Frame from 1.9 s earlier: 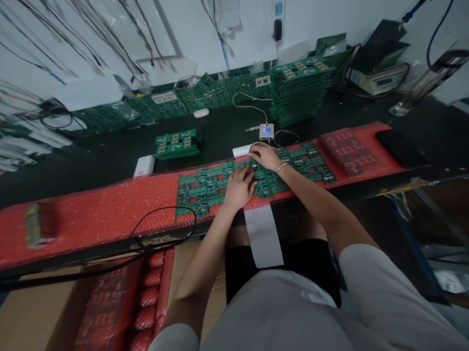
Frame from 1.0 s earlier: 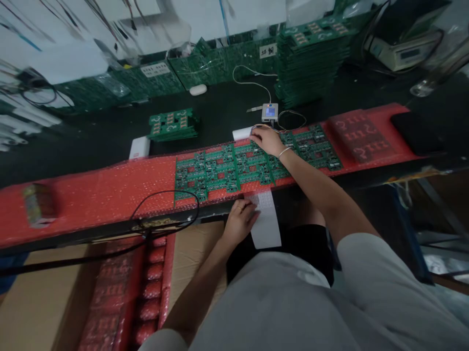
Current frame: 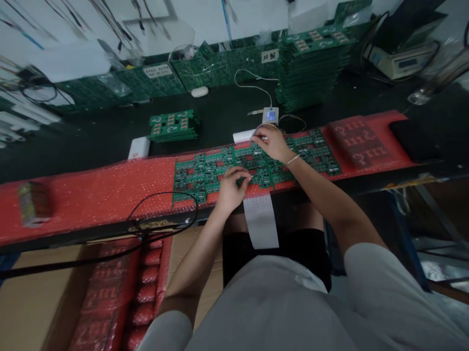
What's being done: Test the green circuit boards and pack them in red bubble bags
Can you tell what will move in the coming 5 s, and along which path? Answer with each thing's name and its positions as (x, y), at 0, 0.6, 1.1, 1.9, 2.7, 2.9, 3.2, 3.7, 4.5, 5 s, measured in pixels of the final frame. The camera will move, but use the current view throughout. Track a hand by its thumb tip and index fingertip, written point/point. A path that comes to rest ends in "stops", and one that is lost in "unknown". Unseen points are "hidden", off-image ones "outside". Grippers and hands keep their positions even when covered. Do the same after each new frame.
test probe with thin wire: (256, 130) (262, 160) (261, 159) (254, 151) (245, 157) (245, 157) (245, 157) (245, 158) (252, 149) (252, 149)
left hand: (249, 178)/(251, 180) (249, 177)/(252, 178) (259, 182)/(260, 183) (262, 190)/(266, 185) (255, 199)/(258, 193) (259, 211)/(259, 209) (259, 210)/(260, 211) (258, 213)/(260, 215) (237, 159)/(243, 162) (238, 158)/(243, 158)
right hand: (251, 139)/(255, 144) (256, 168)/(259, 171) (256, 167)/(259, 171) (251, 161)/(249, 163) (246, 168)/(244, 169) (246, 168)/(245, 169) (246, 167)/(247, 169) (246, 168)/(246, 170) (250, 159)/(249, 160) (250, 158)/(249, 159)

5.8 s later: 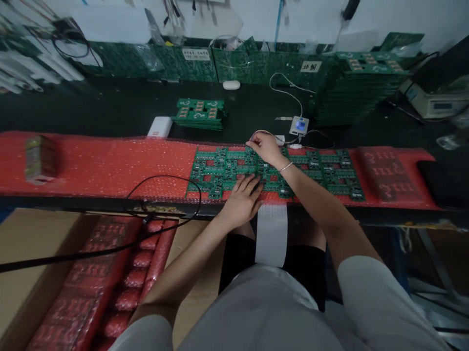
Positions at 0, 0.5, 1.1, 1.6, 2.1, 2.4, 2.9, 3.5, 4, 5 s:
test probe with thin wire: (251, 137) (249, 141) (250, 139) (249, 139) (249, 140) (249, 140) (253, 156) (248, 170) stops
left hand: (262, 200)/(265, 186) (261, 212)/(266, 204) (275, 221)/(276, 218) (267, 208)/(270, 210) (246, 157)/(248, 160) (245, 157)/(248, 157) (243, 166)/(250, 163) (226, 173)/(236, 162) (280, 223)/(279, 219) (243, 191)/(245, 193)
right hand: (246, 143)/(251, 145) (244, 145)/(249, 148) (245, 144)/(249, 146) (245, 145)/(249, 147) (247, 145)/(248, 147) (248, 145)/(247, 147) (244, 159)/(251, 164) (242, 176)/(246, 179) stops

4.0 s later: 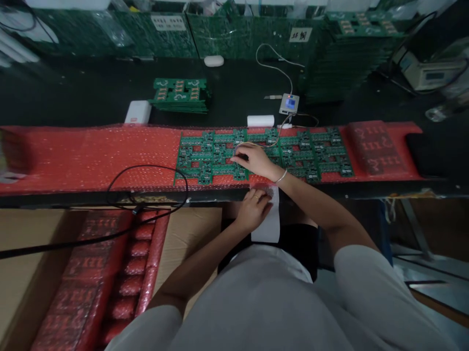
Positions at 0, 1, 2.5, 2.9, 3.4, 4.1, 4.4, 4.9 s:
test probe with thin wire: (236, 151) (236, 152) (222, 143) (222, 147) (222, 146) (221, 146) (230, 135) (234, 132)
left hand: (271, 204)/(271, 201) (232, 175)/(234, 177) (241, 187)/(241, 177) (240, 188)/(241, 176) (275, 203)/(275, 198) (271, 202)/(273, 204) (218, 161)/(222, 162) (219, 146)/(222, 149)
right hand: (230, 158)/(237, 161) (230, 158)/(235, 161) (222, 152)/(219, 155) (222, 156)/(218, 160) (222, 155)/(219, 157) (221, 155)/(218, 157) (227, 144)/(223, 145) (232, 141)/(229, 141)

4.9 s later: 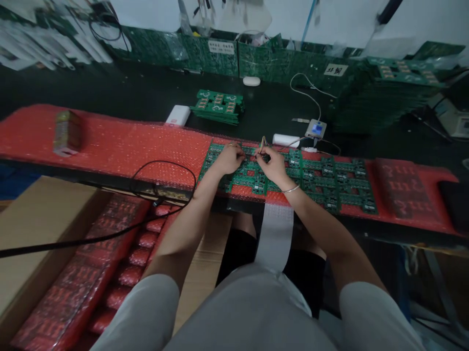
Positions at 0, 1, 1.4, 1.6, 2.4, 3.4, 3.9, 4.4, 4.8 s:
test probe with thin wire: (261, 147) (239, 134) (233, 134) (234, 135) (233, 133) (235, 132) (235, 133) (226, 159) (226, 165)
left hand: (244, 157)/(245, 160) (250, 171)/(248, 162) (254, 194)/(256, 182) (262, 208)/(265, 201) (291, 222)/(291, 223) (227, 153)/(230, 156) (224, 156)/(233, 155) (213, 163)/(224, 149) (207, 193)/(216, 185)
right hand: (258, 155)/(255, 154) (234, 138)/(237, 142) (227, 139)/(233, 144) (227, 140)/(233, 143) (229, 139)/(233, 141) (228, 135)/(234, 141) (229, 135)/(234, 140) (217, 165)/(227, 169) (218, 171)/(225, 173)

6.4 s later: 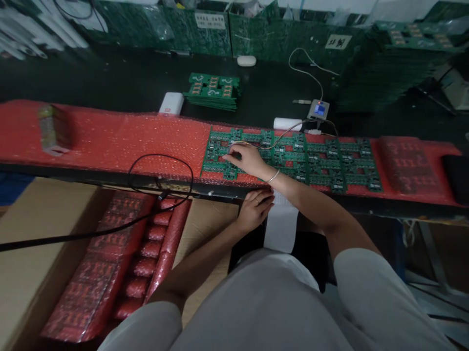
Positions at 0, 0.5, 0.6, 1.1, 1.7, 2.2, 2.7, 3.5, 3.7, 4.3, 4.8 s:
test probe with thin wire: (229, 149) (229, 150) (228, 150) (229, 150) (228, 150) (228, 150) (216, 144) stops
left hand: (272, 205)/(277, 199) (274, 202)/(276, 201) (273, 202)/(276, 201) (272, 204)/(274, 206) (224, 172)/(227, 173) (227, 174)/(229, 170) (229, 182)/(233, 176) (275, 207)/(277, 202) (275, 204)/(277, 200) (272, 208)/(277, 207) (191, 141)/(194, 142)
right hand: (222, 156)/(230, 159) (221, 157)/(229, 160) (220, 158)/(229, 161) (221, 157)/(229, 159) (222, 156)/(228, 159) (222, 157)/(228, 160) (215, 151)/(212, 153) stops

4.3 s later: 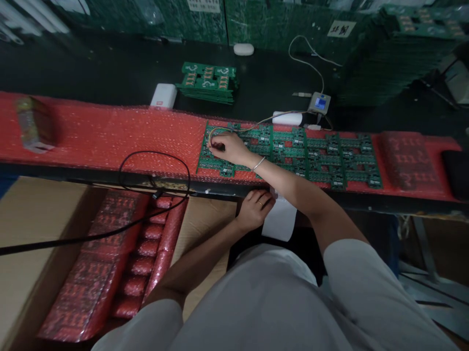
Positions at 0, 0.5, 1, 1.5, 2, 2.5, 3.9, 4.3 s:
test probe with thin wire: (210, 138) (212, 140) (226, 126) (227, 127) (226, 124) (235, 80) (252, 85) (252, 85)
circuit boards wrapped in red bubble wrap: (407, 162) (407, 162) (407, 162) (407, 162) (407, 162) (407, 162) (430, 152) (433, 139)
left hand: (271, 206)/(276, 205) (185, 137)/(188, 138) (206, 137)/(209, 139) (207, 139)/(209, 140) (212, 146)/(214, 141) (212, 148)/(210, 141) (360, 174)/(359, 149) (365, 169)/(362, 147)
right hand: (210, 148)/(210, 151) (211, 148)/(209, 151) (224, 135)/(221, 135) (224, 136)/(220, 136) (223, 131)/(221, 132) (236, 86)/(241, 86) (412, 156)/(421, 129) (408, 142)/(399, 129)

